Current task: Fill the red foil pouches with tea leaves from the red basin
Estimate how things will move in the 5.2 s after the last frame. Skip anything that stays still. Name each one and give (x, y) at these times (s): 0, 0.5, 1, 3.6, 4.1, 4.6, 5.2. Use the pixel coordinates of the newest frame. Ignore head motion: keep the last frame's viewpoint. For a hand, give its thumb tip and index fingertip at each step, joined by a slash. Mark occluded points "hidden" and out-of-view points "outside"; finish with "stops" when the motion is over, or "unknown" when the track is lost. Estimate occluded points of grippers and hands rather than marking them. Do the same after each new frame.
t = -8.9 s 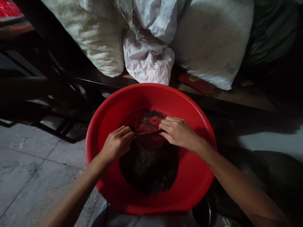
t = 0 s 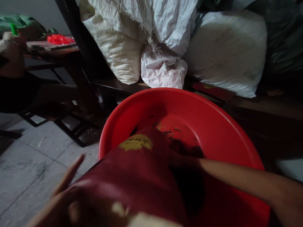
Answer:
red foil pouch: hidden (159, 148) (158, 148) (146, 142) (163, 142) (175, 128) (174, 131)

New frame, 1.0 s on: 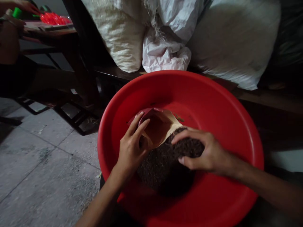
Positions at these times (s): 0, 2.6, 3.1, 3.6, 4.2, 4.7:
red foil pouch: (157, 128) (145, 122) (162, 123) (174, 112) (173, 115) (167, 115)
left hand: (141, 135)/(150, 120) (142, 116)/(145, 108) (154, 115)/(154, 105) unknown
right hand: (176, 156)/(171, 143) (154, 121)/(147, 107) (178, 115)/(177, 113) (197, 100)/(196, 107) (196, 104)/(190, 103) (187, 108)/(182, 111)

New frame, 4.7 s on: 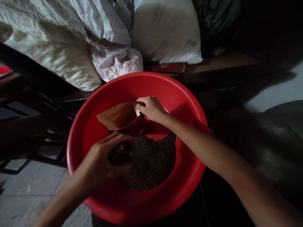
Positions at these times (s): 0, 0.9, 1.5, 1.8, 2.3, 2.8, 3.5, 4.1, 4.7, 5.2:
red foil pouch: (122, 119) (131, 120) (130, 119) (125, 117) (125, 123) (119, 132) (125, 121) (126, 125) (131, 122) (132, 123)
right hand: (137, 104)/(136, 108) (139, 102)/(141, 103) (137, 99)/(145, 108) (137, 95)/(142, 109) (153, 127)/(153, 120) unknown

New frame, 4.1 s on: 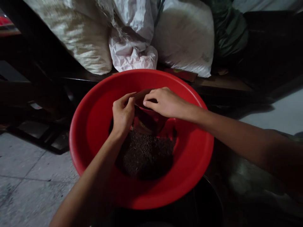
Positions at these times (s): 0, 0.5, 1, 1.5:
red foil pouch: (148, 115) (153, 113) stops
left hand: (135, 96)/(141, 93) (130, 102)/(137, 99) (131, 102)/(139, 99) (132, 102)/(139, 101)
right hand: (146, 102)/(144, 105) (144, 146)/(145, 147) (135, 180)/(132, 156) (138, 172)/(135, 160)

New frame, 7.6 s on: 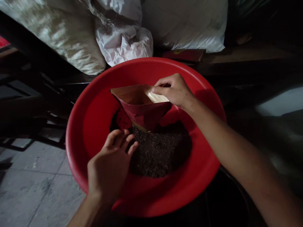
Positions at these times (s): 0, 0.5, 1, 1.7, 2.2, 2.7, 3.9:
red foil pouch: (143, 108) (142, 108) (140, 106) (138, 108) (137, 114) (139, 113) (143, 117)
left hand: (118, 146)/(120, 135) (125, 125)/(126, 120) unknown
right hand: (152, 89)/(153, 92) (151, 91)/(152, 93) (151, 89)/(152, 92) (149, 93)/(147, 96) (147, 97)/(147, 100) (147, 96)/(147, 98) (147, 95)/(148, 98)

